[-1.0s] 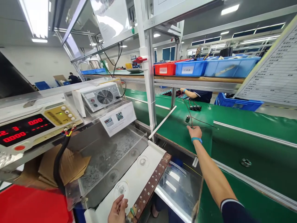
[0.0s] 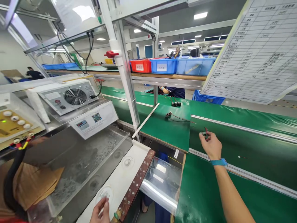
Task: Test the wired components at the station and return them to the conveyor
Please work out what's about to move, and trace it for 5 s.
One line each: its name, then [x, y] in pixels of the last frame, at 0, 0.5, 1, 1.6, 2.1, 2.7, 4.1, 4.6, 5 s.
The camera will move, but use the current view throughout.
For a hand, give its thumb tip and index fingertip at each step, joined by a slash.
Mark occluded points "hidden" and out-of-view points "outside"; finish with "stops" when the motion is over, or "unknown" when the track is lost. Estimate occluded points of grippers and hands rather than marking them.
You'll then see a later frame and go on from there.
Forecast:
small round motor board with red-black leads: [205, 136] [98, 200] [93, 208] [93, 208] [98, 203] [100, 202] [166, 121] [160, 118] [160, 118]
small round motor board with red-black leads: hidden hidden hidden hidden hidden hidden [231, 158] [231, 158] [212, 146]
left hand: [106, 199]/[106, 198] outside/[76, 219] outside outside/[108, 220] [110, 213]/[112, 212] [110, 214]/[112, 213] unknown
right hand: [200, 135]/[206, 133] [99, 209]/[99, 198] [97, 210]/[101, 199] [100, 209]/[102, 198] [99, 209]/[102, 197] [99, 209]/[101, 198] [164, 122]/[167, 122] [189, 132]/[192, 131] [207, 144]/[211, 143]

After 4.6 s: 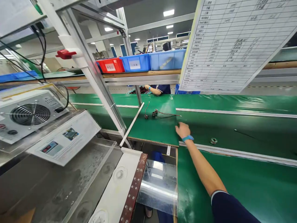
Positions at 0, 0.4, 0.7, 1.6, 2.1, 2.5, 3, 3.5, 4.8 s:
small round motor board with red-black leads: [213, 141] [198, 136] [131, 180] outside outside outside outside outside outside
right hand: [177, 127]/[179, 124] [194, 134]/[197, 133] [134, 181]/[132, 170] outside outside outside outside outside outside

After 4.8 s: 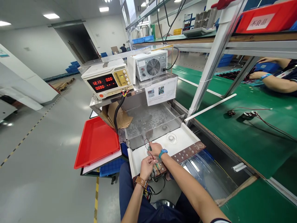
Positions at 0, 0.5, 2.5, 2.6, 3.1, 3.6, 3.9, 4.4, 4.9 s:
small round motor board with red-black leads: [150, 148] [149, 148] [256, 121] stops
small round motor board with red-black leads: hidden hidden outside [276, 165] [151, 148] stops
left hand: [157, 159]/[156, 159] [156, 160]/[155, 160] [162, 154]/[160, 150] [166, 155]/[164, 147] [133, 162]/[134, 164] [143, 183]/[142, 193] [152, 179]/[153, 186] [156, 158]/[155, 158] [156, 159]/[155, 159]
right hand: [149, 151]/[150, 146] [148, 151]/[149, 146] outside [278, 164]/[285, 162] [148, 152]/[150, 147] [145, 151]/[150, 146] [147, 152]/[149, 147] stops

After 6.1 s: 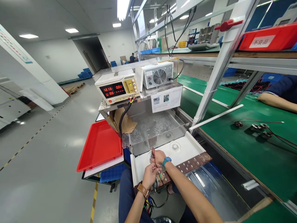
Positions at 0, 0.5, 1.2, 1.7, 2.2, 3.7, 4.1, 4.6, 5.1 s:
small round motor board with red-black leads: [153, 156] [152, 156] [267, 135] stops
small round motor board with red-black leads: hidden hidden outside outside outside [152, 156] stops
left hand: [161, 169]/[160, 167] [160, 169]/[159, 168] [160, 163]/[158, 162] unknown
right hand: [152, 159]/[153, 154] [152, 159]/[152, 155] [251, 142]/[256, 146] [276, 151]/[286, 147] outside [151, 160]/[153, 154] stops

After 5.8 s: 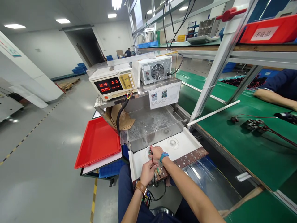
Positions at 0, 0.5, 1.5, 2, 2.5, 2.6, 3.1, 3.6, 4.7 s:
small round motor board with red-black leads: [151, 152] [149, 152] [256, 133] [245, 127] stops
small round motor board with red-black leads: hidden hidden outside outside outside outside [153, 154] [149, 151] [151, 153]
right hand: [150, 154]/[151, 150] [150, 155]/[150, 150] [248, 131]/[255, 134] [280, 160]/[286, 156] outside [289, 172]/outside [150, 158]/[151, 151] [147, 155]/[151, 149] [150, 155]/[151, 149]

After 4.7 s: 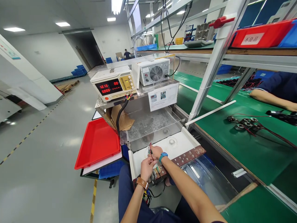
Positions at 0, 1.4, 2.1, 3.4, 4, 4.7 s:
small round motor board with red-black leads: [150, 152] [149, 151] [180, 134] [239, 128] stops
small round motor board with red-black leads: hidden hidden outside outside [156, 174] [146, 150]
right hand: [150, 154]/[151, 149] [149, 155]/[150, 149] [177, 133]/[179, 135] outside [155, 172]/[156, 168] [144, 153]/[150, 149]

